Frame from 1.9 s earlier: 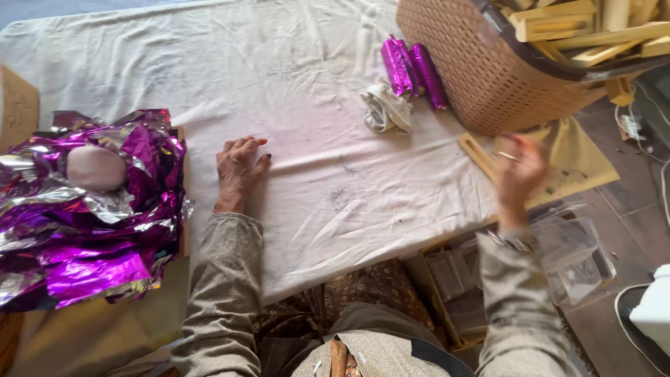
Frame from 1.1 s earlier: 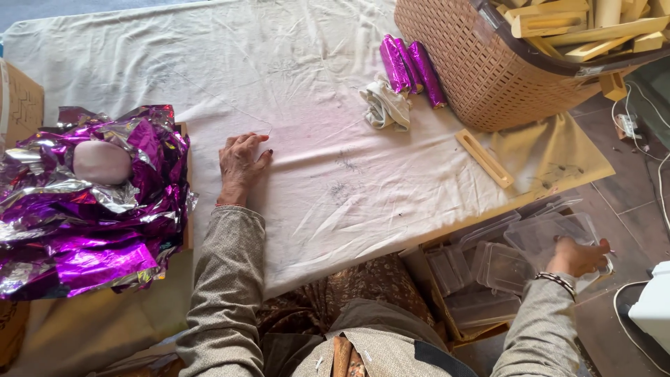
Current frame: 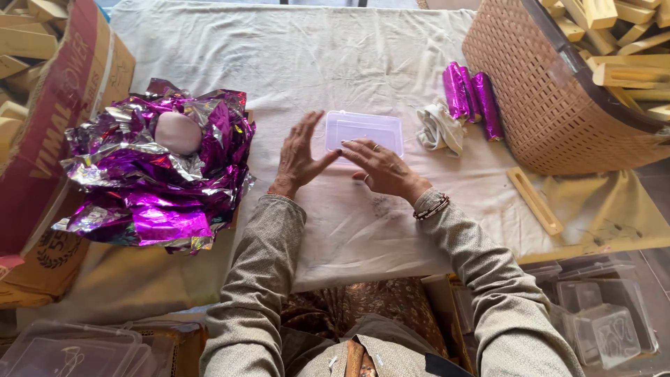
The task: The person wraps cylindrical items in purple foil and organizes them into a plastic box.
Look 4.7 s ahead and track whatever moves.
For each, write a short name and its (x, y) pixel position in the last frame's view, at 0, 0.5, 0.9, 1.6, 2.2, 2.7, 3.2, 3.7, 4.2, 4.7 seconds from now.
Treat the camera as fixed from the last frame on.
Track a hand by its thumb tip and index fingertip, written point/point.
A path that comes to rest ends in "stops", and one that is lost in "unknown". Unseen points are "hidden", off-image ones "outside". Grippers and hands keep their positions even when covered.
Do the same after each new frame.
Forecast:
clear plastic box with hinged lid: (363, 137) (368, 136) (360, 137) (374, 136) (377, 142) (371, 140) (371, 141) (340, 127) (365, 128) (327, 107)
white wiping rag: (441, 129) (438, 119) (382, 124) (340, 133) (342, 138) (363, 130) (413, 107) (391, 123) (407, 115) (385, 129)
left hand: (341, 153)/(320, 111) (338, 148)/(320, 126) (331, 150)/(322, 135) (341, 150)/(328, 120) (349, 158)/(332, 126) (361, 156)/(340, 120) (358, 157)/(343, 118) (313, 122)/(302, 114) (367, 159)/(351, 131) (327, 124)/(315, 112)
right hand: (359, 166)/(338, 145) (437, 126)/(440, 114) (381, 127)/(388, 119) (329, 155)/(329, 139) (336, 152)/(329, 133) (354, 142)/(350, 128) (401, 108)/(405, 102) (391, 113)/(379, 102) (401, 109)/(394, 102) (390, 115)/(380, 110)

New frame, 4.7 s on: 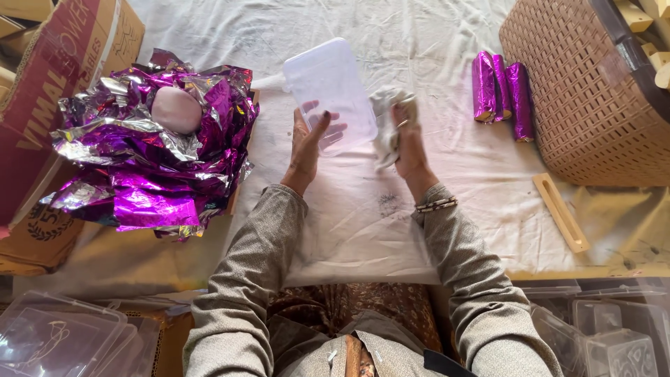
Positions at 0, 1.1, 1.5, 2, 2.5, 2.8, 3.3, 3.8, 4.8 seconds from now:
clear plastic box with hinged lid: (330, 96) (368, 141) (365, 137) (364, 108) (330, 93) (358, 122) (381, 134) (375, 139) (349, 111)
white wiping rag: (392, 123) (401, 105) (404, 107) (408, 119) (378, 130) (421, 107) (353, 130) (415, 104) (386, 122)
left hand: (327, 114)/(318, 101) (356, 139)/(343, 117) (343, 130)/(337, 109) (347, 130)/(327, 116) (338, 126)/(308, 96) (332, 121)/(306, 93) (347, 143)/(338, 123) (356, 144)/(346, 115) (340, 131)/(304, 97)
right hand: (398, 108)/(388, 102) (370, 113)/(384, 87) (418, 99)/(395, 93) (417, 101)/(397, 90) (373, 122)/(366, 106) (405, 113)/(410, 94) (330, 152)/(333, 125) (420, 98)/(412, 87) (367, 127)/(372, 105)

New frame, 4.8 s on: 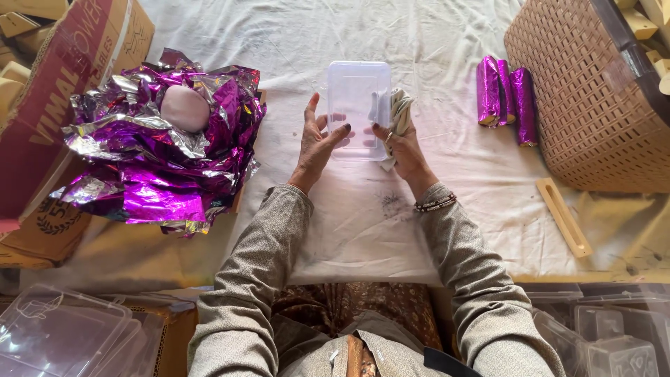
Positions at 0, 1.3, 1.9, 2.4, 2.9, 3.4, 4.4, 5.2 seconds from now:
clear plastic box with hinged lid: (358, 109) (379, 127) (380, 129) (368, 123) (350, 103) (374, 108) (365, 122) (376, 120)
white wiping rag: (395, 120) (427, 96) (421, 91) (419, 118) (396, 128) (400, 119) (414, 109) (454, 106)
left hand: (349, 128)/(314, 94) (369, 146)/(350, 120) (368, 151)/(354, 119) (344, 123)/(323, 88) (323, 110)/(297, 89) (366, 140)/(362, 124) (358, 133)/(333, 110) (350, 128)/(328, 106)
right hand: (376, 125)/(381, 104) (403, 107)/(418, 84) (395, 109)/(410, 83) (420, 104)/(408, 89) (412, 106)/(397, 91) (423, 106)/(394, 93) (373, 124)/(406, 98) (429, 108)/(446, 92)

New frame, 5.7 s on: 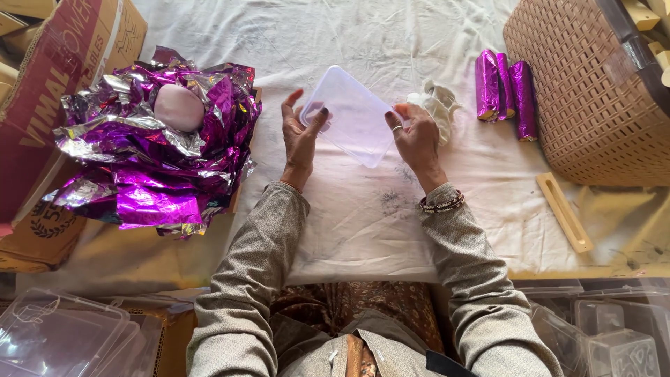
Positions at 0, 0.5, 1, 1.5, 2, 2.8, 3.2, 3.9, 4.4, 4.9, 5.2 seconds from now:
clear plastic box with hinged lid: (351, 115) (327, 108) (346, 90) (374, 113) (343, 116) (353, 128) (355, 129) (338, 114) (338, 120) stops
white wiping rag: (435, 109) (435, 109) (435, 109) (435, 109) (435, 109) (435, 109) (435, 109) (435, 109) (426, 106) (445, 112) (506, 153)
left hand: (326, 110)/(302, 90) (313, 117)/(324, 86) (320, 106)/(297, 97) (349, 125)/(347, 110) (312, 109)/(287, 90) (353, 133)/(373, 134) (359, 134)/(380, 131) (318, 118)/(311, 90) (315, 124)/(311, 111) stops
right hand: (387, 112)/(396, 108) (366, 125)/(361, 131) (401, 108)/(398, 107) (385, 121)/(372, 115) (384, 120)/(391, 113) (341, 176)/(335, 130) (335, 190)/(327, 140) (384, 129)/(387, 114) (414, 110)/(416, 92) (445, 119)/(451, 110) (497, 157)/(511, 145)

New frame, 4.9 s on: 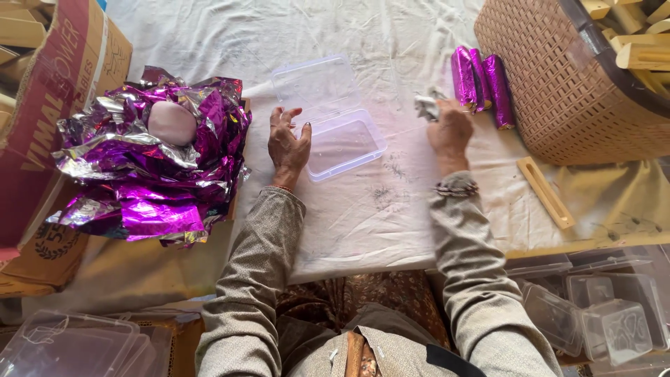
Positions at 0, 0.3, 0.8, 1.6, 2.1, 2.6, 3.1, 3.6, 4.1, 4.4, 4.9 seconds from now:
white wiping rag: (431, 106) (491, 140) (512, 165) stops
purple foil-wrapped roll: (464, 76) (464, 76) (464, 76) (463, 78) (465, 77) (460, 82) (450, 89) (450, 89) (374, 114) (350, 156) (349, 161)
right hand: (431, 112)/(437, 103) (484, 144)/(496, 132) (474, 89)/(490, 83) (463, 93)/(502, 79) (461, 101)/(476, 91) (463, 100)/(472, 93) (464, 103)/(468, 102) (453, 105)/(471, 97) (408, 114)/(404, 96) (378, 149)/(367, 132) (377, 166)/(369, 147)

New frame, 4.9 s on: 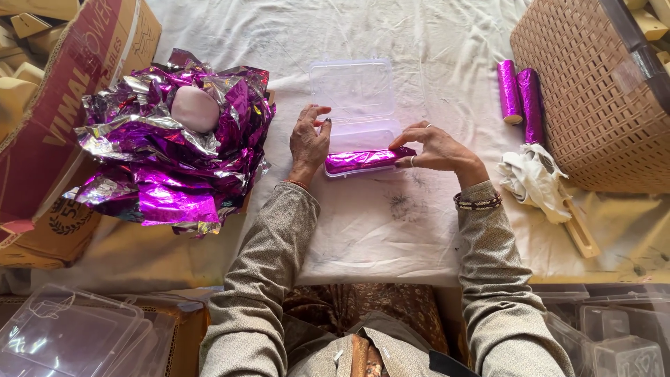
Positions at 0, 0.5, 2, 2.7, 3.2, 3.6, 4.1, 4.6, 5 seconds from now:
purple foil-wrapped roll: (531, 106) (531, 106) (386, 130) (375, 123) (376, 124) (370, 135) (367, 141) (368, 146) (369, 148)
left hand: (329, 122)/(329, 110) (324, 116)/(319, 102) (362, 143)/(359, 99) (351, 123)/(345, 105) (353, 132)/(348, 110) (345, 144)/(340, 130) (342, 151)/(342, 135) (347, 151)/(347, 145) (353, 152)/(344, 149)
right hand: (397, 168)/(391, 149) (503, 97)/(504, 96) (427, 126)/(415, 124) (404, 140)/(399, 117) (407, 128)/(404, 115) (400, 131)/(402, 124) (395, 135)/(394, 123) (394, 139)/(393, 136) (407, 128)/(409, 124)

